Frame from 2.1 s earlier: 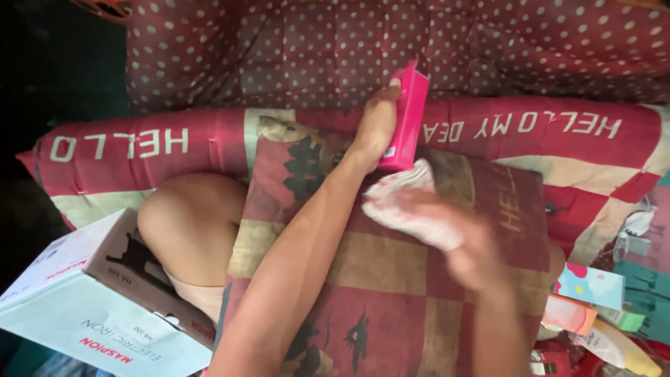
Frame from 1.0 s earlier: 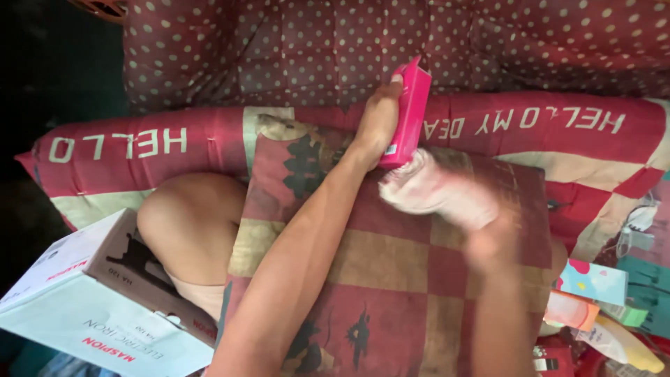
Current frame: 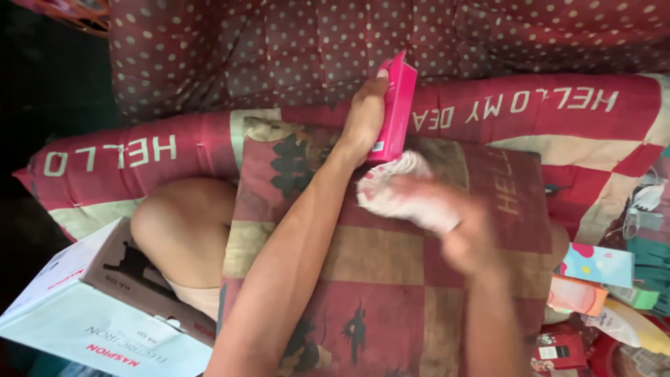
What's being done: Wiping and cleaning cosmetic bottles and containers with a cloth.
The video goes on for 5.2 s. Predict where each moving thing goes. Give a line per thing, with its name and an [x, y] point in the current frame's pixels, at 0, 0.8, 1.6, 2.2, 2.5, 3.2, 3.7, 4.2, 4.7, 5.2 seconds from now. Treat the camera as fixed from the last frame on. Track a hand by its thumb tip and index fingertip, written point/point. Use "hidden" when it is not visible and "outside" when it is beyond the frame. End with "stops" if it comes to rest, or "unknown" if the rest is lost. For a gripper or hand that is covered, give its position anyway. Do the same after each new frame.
pink cosmetic box with clear window: [396, 110] [397, 116] [390, 103] [391, 117] [385, 119] [386, 122] [381, 126] [391, 122] [378, 130] [392, 121]
white and pink striped cloth: [404, 193] [381, 205] [394, 130] [528, 133] [436, 62] [492, 145] [396, 138] [497, 143] [393, 131] [485, 152]
left hand: [379, 72]/[397, 87] [381, 75]/[394, 91] [381, 80]/[393, 84] [380, 64]/[411, 90] [361, 72]/[398, 89] [367, 69]/[397, 90] [360, 77]/[388, 90] [373, 73]/[407, 96] [360, 78]/[390, 89] [375, 71]/[399, 93]
right hand: [434, 211]/[412, 188] [407, 228]/[379, 205] [410, 160]/[395, 131] [568, 138]/[546, 95] [432, 98]/[429, 64] [503, 161]/[514, 129] [392, 159]/[382, 124] [507, 157]/[514, 126] [393, 153]/[385, 117] [501, 174]/[502, 142]

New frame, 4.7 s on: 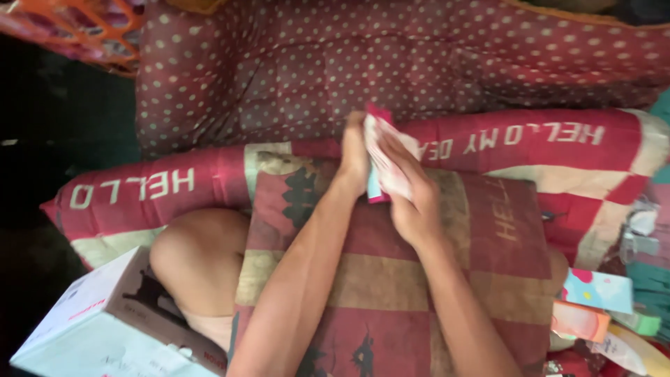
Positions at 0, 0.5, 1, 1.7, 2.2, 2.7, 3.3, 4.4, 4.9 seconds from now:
pink cosmetic box with clear window: [378, 155] [391, 147] [380, 156] [386, 144] [392, 147] [391, 153] [399, 150] [397, 154] [388, 151]
white and pink striped cloth: [390, 156] [479, 174] [395, 152] [517, 129] [400, 209] [520, 112] [402, 220] [417, 227] [465, 88]
left hand: [360, 109]/[388, 118] [373, 103]/[396, 121] [367, 108]/[393, 118] [377, 98]/[400, 122] [372, 108]/[384, 121] [380, 107]/[396, 129] [384, 113]/[394, 125] [383, 111]/[394, 122] [378, 111]/[394, 127]
right hand: [391, 177]/[382, 144] [495, 194]/[494, 164] [400, 174]/[385, 140] [517, 151]/[523, 117] [416, 228]/[395, 198] [513, 141]/[522, 103] [422, 243]/[400, 213] [445, 252]/[417, 223] [471, 124]/[467, 113]

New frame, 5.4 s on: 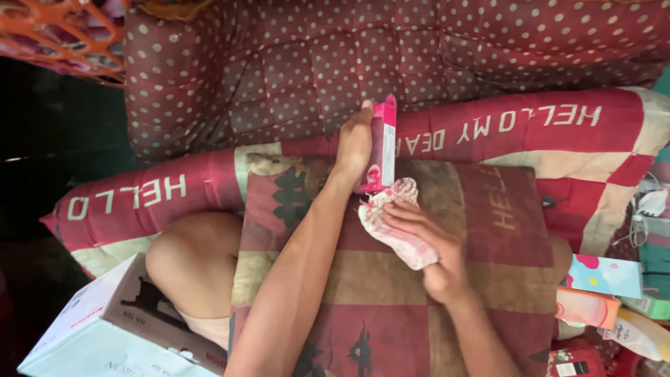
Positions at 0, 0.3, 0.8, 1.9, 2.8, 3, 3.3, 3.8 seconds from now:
pink cosmetic box with clear window: [382, 146] [380, 146] [378, 147] [387, 145] [372, 157] [377, 153] [378, 153] [370, 161]
white and pink striped cloth: [396, 221] [505, 143] [383, 164] [391, 205] [381, 147] [390, 220] [463, 176] [386, 172]
left hand: [364, 104]/[375, 114] [363, 102]/[375, 113] [366, 112]/[377, 117] [369, 105]/[378, 117] [339, 101]/[381, 112] [344, 98]/[384, 110] [342, 93]/[387, 106] [334, 101]/[376, 111]
right hand: [420, 241]/[391, 216] [526, 169]/[529, 134] [396, 184]/[375, 159] [408, 224]/[387, 196] [393, 179]/[371, 147] [406, 245]/[382, 220] [487, 196]/[479, 169] [391, 199]/[371, 166]

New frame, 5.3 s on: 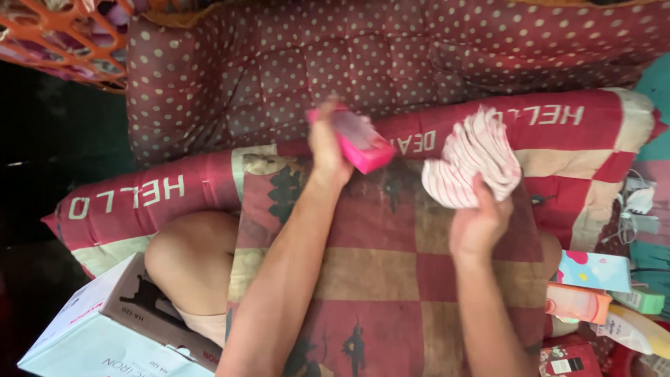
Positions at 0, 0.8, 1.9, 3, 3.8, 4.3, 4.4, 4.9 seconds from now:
pink cosmetic box with clear window: [354, 138] [332, 129] [392, 125] [367, 146] [363, 142] [364, 132] [369, 133] [354, 144]
white and pink striped cloth: [473, 162] [375, 138] [427, 127] [397, 98] [397, 97] [415, 201] [442, 178] [364, 152]
left hand: [332, 95]/[345, 105] [295, 106]/[314, 101] [400, 138]/[402, 106] [347, 98]/[372, 102] [345, 99]/[369, 113] [346, 92]/[371, 107] [347, 92]/[377, 104] [331, 99]/[366, 103]
right hand: [467, 182]/[479, 156] [385, 162]/[379, 129] [428, 155]/[423, 130] [412, 116]/[415, 86] [408, 128]/[392, 94] [436, 213]/[424, 185] [457, 188]/[464, 161] [371, 177]/[354, 144]

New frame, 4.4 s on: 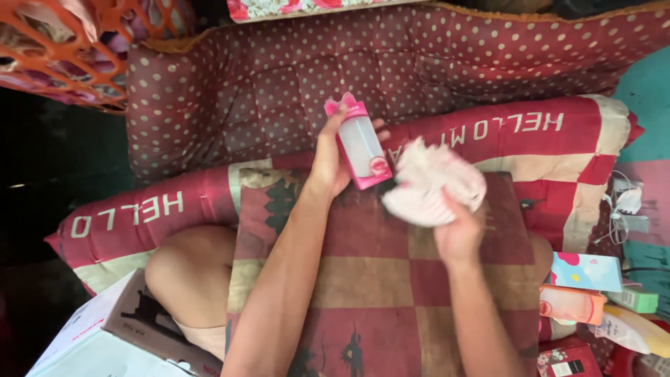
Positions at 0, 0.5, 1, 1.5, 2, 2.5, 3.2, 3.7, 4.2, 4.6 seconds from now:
pink cosmetic box with clear window: [360, 143] [347, 154] [350, 145] [354, 145] [363, 141] [360, 142] [360, 147] [355, 149] [361, 151] [364, 148]
white and pink striped cloth: [433, 184] [355, 163] [424, 176] [355, 172] [469, 128] [361, 172] [445, 87] [377, 212] [431, 72] [376, 211]
left hand: [338, 105]/[367, 116] [323, 112]/[356, 115] [323, 105]/[360, 120] [340, 122]/[356, 124] [350, 114]/[370, 126] [351, 123]/[364, 128] [348, 115]/[370, 125] [329, 104]/[361, 133] [337, 105]/[369, 131] [344, 105]/[371, 133]
right hand: [448, 194]/[454, 167] [364, 186]/[345, 155] [443, 196]/[430, 168] [369, 192]/[351, 163] [474, 157]/[474, 126] [373, 189]/[357, 162] [449, 125]/[444, 83] [397, 231]/[370, 205] [431, 121]/[425, 91] [393, 230]/[368, 203]

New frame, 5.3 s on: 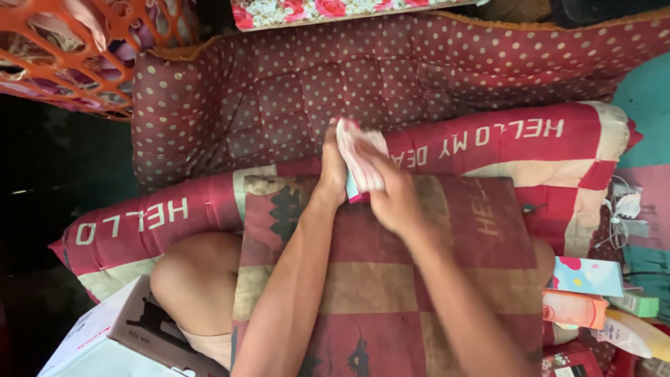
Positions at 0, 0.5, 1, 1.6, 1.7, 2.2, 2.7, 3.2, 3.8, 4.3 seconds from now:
pink cosmetic box with clear window: [353, 162] [367, 155] [360, 160] [371, 154] [366, 152] [367, 151] [370, 156] [368, 154] stops
white and pink striped cloth: [361, 155] [422, 185] [368, 156] [454, 157] [454, 122] [369, 204] [462, 111] [370, 224] [388, 103] [386, 218]
left hand: [335, 119]/[365, 129] [345, 111]/[377, 136] [344, 120]/[372, 129] [353, 110]/[379, 124] [345, 112]/[376, 124] [350, 119]/[370, 128] [359, 121]/[369, 123] [358, 117]/[371, 126] [336, 113]/[375, 126] [343, 109]/[375, 123]
right hand: [387, 178]/[365, 147] [443, 206]/[430, 182] [380, 179]/[364, 146] [466, 172]/[468, 144] [458, 153]/[459, 118] [387, 221]/[365, 201] [464, 147]/[462, 109] [392, 247]/[368, 221] [407, 140]/[389, 104] [415, 226]/[396, 210]

